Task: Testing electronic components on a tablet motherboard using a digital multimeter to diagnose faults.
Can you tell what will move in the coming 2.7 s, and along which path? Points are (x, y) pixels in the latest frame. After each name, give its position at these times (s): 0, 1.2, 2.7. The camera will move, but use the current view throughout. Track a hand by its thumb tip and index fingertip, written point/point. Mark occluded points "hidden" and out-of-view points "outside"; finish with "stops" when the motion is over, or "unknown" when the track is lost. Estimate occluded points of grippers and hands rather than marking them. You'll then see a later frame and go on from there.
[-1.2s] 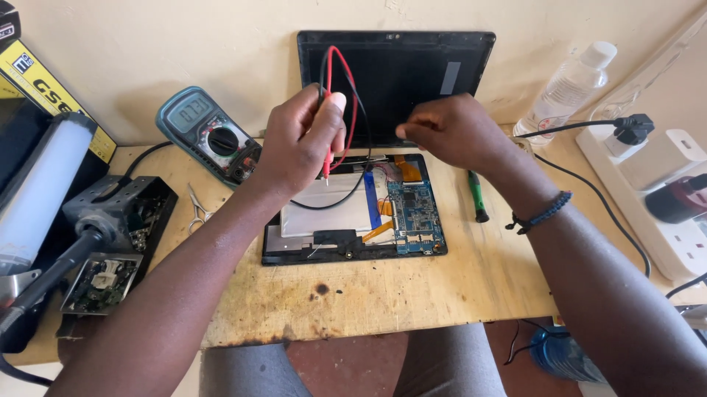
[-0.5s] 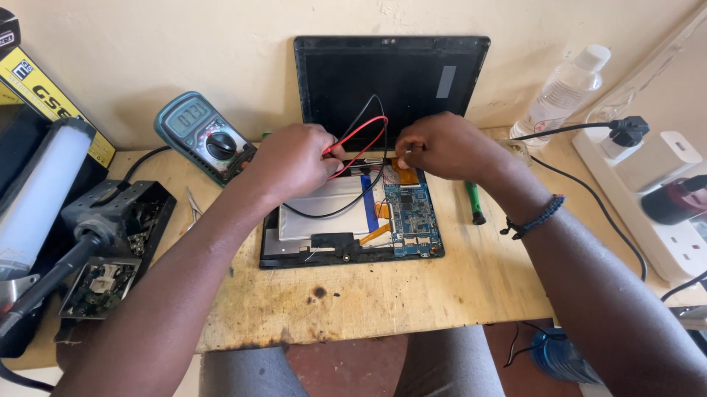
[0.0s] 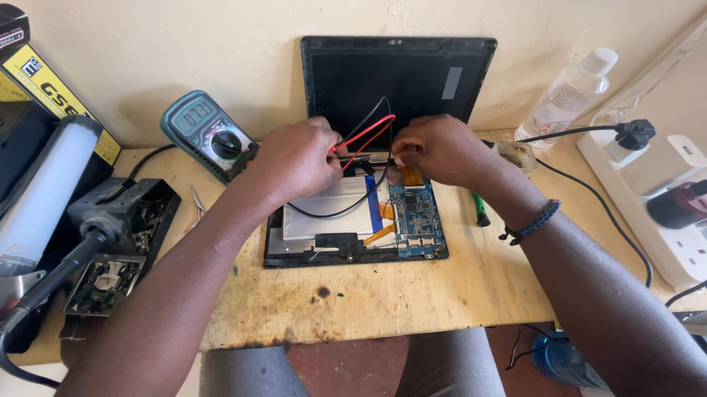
red and black multimeter probes with leads: (338, 151) (331, 153) (344, 176)
left hand: (334, 163)/(333, 159) (321, 155)/(319, 151) (365, 201)/(350, 209)
right hand: (401, 152)/(390, 148) (409, 146)/(408, 151) (402, 137)/(404, 146)

